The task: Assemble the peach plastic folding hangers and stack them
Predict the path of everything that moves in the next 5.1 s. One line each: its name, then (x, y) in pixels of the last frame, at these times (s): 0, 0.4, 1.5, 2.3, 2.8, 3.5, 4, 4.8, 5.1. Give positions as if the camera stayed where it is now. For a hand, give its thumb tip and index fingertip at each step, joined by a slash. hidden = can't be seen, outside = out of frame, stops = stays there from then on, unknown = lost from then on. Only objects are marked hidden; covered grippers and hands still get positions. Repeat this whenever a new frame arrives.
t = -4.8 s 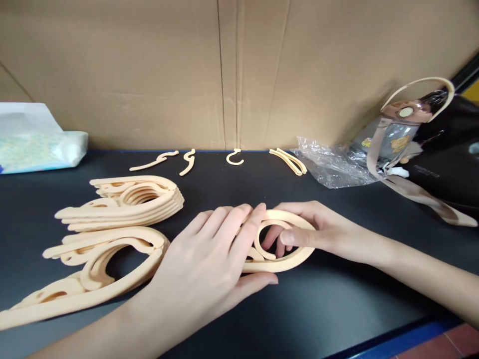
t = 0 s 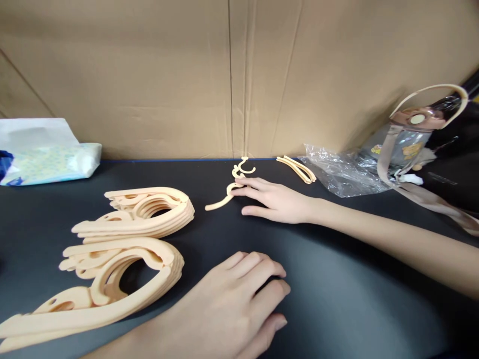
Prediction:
peach hanger hook: (245, 167) (244, 165) (258, 222) (258, 222) (258, 222) (259, 221) (258, 221) (298, 224) (298, 223)
curved peach hanger arm: (294, 169) (294, 169) (270, 198) (271, 201) (271, 201) (272, 202) (275, 186) (282, 187) (282, 187)
curved peach hanger arm: (302, 167) (302, 167) (273, 192) (290, 189) (292, 184) (274, 196) (275, 181) (283, 182) (283, 182)
notched peach hanger end piece: (225, 198) (252, 227) (256, 257) (256, 257) (256, 257) (257, 257) (256, 252) stops
notched peach hanger end piece: (238, 176) (306, 256) stops
left hand: (283, 313)/(290, 295) (261, 268)/(271, 244) (251, 260)/(259, 226) (255, 259)/(259, 230) (255, 259)/(260, 229) (255, 260)/(260, 229) (238, 252)/(252, 226) (252, 256)/(267, 232) (266, 273)/(286, 242)
right hand: (243, 211)/(231, 196) (249, 184)/(240, 170) (284, 205)/(263, 197) (297, 190)/(286, 189) (290, 189)/(294, 190) (280, 210)/(268, 190) (282, 208)/(269, 196) (287, 199)/(284, 203) (292, 200)/(288, 203)

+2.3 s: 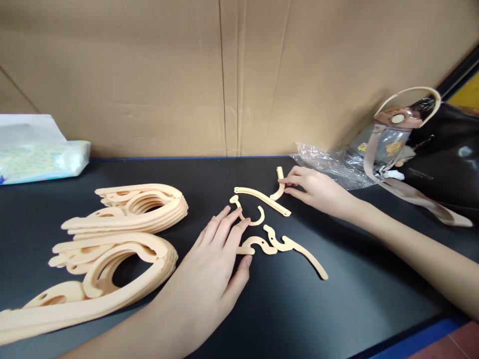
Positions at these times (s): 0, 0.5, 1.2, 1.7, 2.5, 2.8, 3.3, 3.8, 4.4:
peach hanger hook: (249, 215) (250, 216) (251, 215) (250, 215) (287, 216) (286, 214) (264, 214) (259, 213) (269, 194)
curved peach hanger arm: (263, 197) (263, 197) (263, 197) (266, 182) (271, 181) stops
curved peach hanger arm: (281, 184) (282, 180) (265, 191) (265, 176) (272, 177) stops
notched peach hanger end piece: (248, 248) (248, 248) (248, 248) (247, 243) (247, 243) (247, 243) (247, 243) (252, 242) (253, 232)
left hand: (247, 251)/(251, 224) (247, 250)/(252, 223) (247, 252)/(251, 223) (230, 245)/(244, 220) (243, 247)/(258, 225) (256, 262)/(275, 232) (258, 263)/(279, 231) (253, 254)/(268, 213) (256, 267)/(277, 229)
right hand: (288, 186)/(277, 185) (281, 185)/(285, 186) (271, 205)/(260, 186) (273, 203)/(261, 192) (277, 193)/(274, 197) (281, 194)/(277, 196) (277, 198)/(268, 195) (262, 227)/(277, 237) (273, 211)/(272, 222)

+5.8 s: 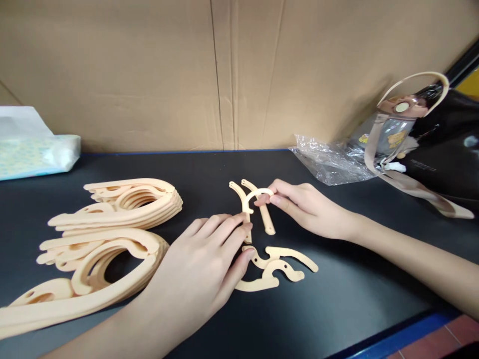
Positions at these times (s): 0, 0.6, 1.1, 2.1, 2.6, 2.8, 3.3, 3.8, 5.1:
peach hanger hook: (255, 196) (269, 174) (268, 191) (279, 190) (277, 190) (276, 191) (273, 198) (278, 192) (232, 190)
curved peach hanger arm: (245, 204) (247, 228) (253, 241) (257, 244) (258, 243) (259, 243) (262, 244) (261, 238) (224, 273)
curved peach hanger arm: (263, 206) (263, 206) (263, 206) (263, 206) (263, 206) (263, 206) (263, 206) (263, 206) (285, 200)
left hand: (246, 246)/(250, 230) (235, 241)/(241, 238) (253, 240)/(250, 248) (267, 241)/(257, 255) (267, 240)/(259, 253) (267, 240)/(260, 252) (264, 241)/(259, 255) (268, 239)/(264, 241) (246, 210)/(253, 209)
right hand: (271, 199)/(266, 208) (273, 181)/(275, 193) (268, 205)/(264, 203) (274, 206)/(274, 199) (274, 204)/(273, 198) (274, 206)/(272, 199) (271, 211)/(272, 206) (271, 214)/(278, 203) (277, 204)/(280, 205)

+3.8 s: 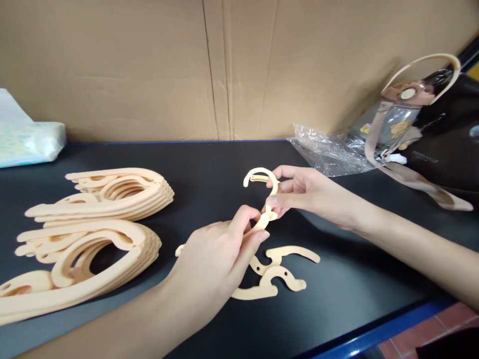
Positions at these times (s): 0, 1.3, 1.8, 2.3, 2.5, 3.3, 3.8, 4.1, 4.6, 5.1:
peach hanger hook: (269, 182) (221, 179) (227, 183) (231, 192) (230, 192) (232, 191) (235, 174) (255, 166) (285, 163) (294, 161)
curved peach hanger arm: (252, 230) (213, 265) (213, 267) (227, 286) (225, 286) (211, 284) (227, 250) (245, 210) (273, 196) (274, 185)
curved peach hanger arm: (262, 178) (279, 192) (277, 211) (273, 213) (273, 214) (273, 225) (279, 205) (287, 190) (307, 182) (327, 183)
notched peach hanger end piece: (279, 253) (279, 253) (279, 253) (279, 253) (279, 253) (279, 253) (279, 253) (279, 253) (279, 253) (282, 242)
left hand: (260, 231)/(256, 233) (237, 202)/(245, 201) (239, 201)/(250, 202) (245, 205)/(261, 213) (246, 203)/(262, 217) (252, 213)/(262, 218) (251, 208)/(255, 201) (243, 207)/(246, 196) (249, 236)/(267, 211) (249, 246)/(257, 251)
right hand: (262, 205)/(270, 194) (271, 195)/(274, 197) (266, 224)/(281, 220) (270, 230)/(275, 223) (271, 232)/(276, 223) (271, 244)/(279, 233) (263, 215)/(278, 215) (272, 191)/(291, 194) (303, 180)/(317, 186) (285, 246)/(290, 241)

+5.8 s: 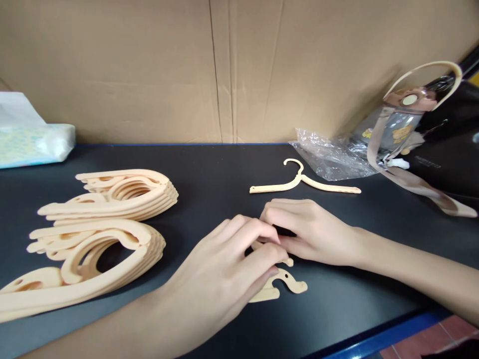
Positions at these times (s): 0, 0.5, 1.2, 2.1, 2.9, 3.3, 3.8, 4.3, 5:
peach hanger hook: (297, 165) (297, 165) (291, 171) (295, 170) (284, 182) (287, 181) (289, 178) (278, 174) (267, 184)
curved peach hanger arm: (277, 187) (275, 188) (276, 200) (272, 225) (271, 230) (271, 224) (274, 221) (264, 222) (254, 219)
curved peach hanger arm: (329, 186) (346, 189) (344, 193) (341, 198) (331, 193) (331, 192) (311, 199) (300, 202) (299, 203)
notched peach hanger end piece: (262, 249) (255, 258) (230, 223) (243, 235) hidden hidden (244, 201) (255, 214) (225, 212)
left hand: (266, 258)/(281, 264) (272, 268)/(269, 258) (245, 219)/(246, 217) (251, 236)/(232, 250) (248, 240)/(238, 252) (242, 239)/(242, 244) (222, 222)/(248, 226) (246, 232)/(255, 219) (207, 229)/(243, 219)
right hand: (268, 231)/(278, 243) (283, 179)/(291, 195) (271, 206)/(273, 206) (271, 236)/(274, 235) (267, 242)/(269, 238) (270, 238)/(272, 233) (295, 224)/(291, 215) (280, 225)/(265, 195) (277, 217)/(277, 204)

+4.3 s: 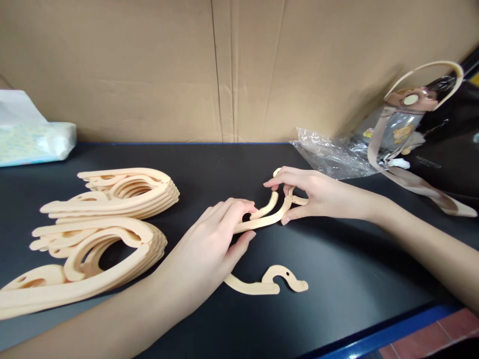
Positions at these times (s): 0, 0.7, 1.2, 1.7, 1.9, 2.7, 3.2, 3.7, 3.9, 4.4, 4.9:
peach hanger hook: (279, 173) (268, 183) (254, 198) (256, 200) (253, 197) (234, 195) (233, 198) (227, 199) stops
curved peach hanger arm: (266, 220) (256, 218) (241, 217) (242, 185) (241, 181) (224, 180) (222, 182) (220, 184) stops
curved peach hanger arm: (301, 200) (300, 202) (289, 215) (273, 224) (269, 223) (254, 225) (256, 240) (250, 235) (249, 233) (243, 230) (247, 234)
notched peach hanger end piece: (267, 285) (267, 285) (267, 285) (267, 285) (267, 285) (304, 259) (305, 242) (295, 221) (294, 219) (294, 227) (293, 237)
notched peach hanger end piece: (256, 212) (226, 211) (239, 198) (251, 186) (249, 182) (237, 180) (237, 182) (234, 185) stops
left hand: (247, 230)/(257, 217) (209, 227)/(244, 218) (226, 214)/(243, 210) (243, 223)/(253, 217) (243, 222)/(243, 208) (254, 236)/(258, 227) (260, 243)/(262, 247) (258, 242)/(260, 245) (259, 240)/(266, 238) (259, 236)/(264, 221) (257, 236)/(267, 237)
right hand: (281, 223)/(266, 194) (278, 216)/(279, 203) (272, 233)/(272, 222) (272, 231)/(263, 230) (276, 234)/(270, 231) (297, 220)/(296, 233) (298, 234)/(302, 242) (286, 233)/(292, 228) (275, 226)/(287, 224) (283, 230)/(292, 235) (279, 238)/(284, 241)

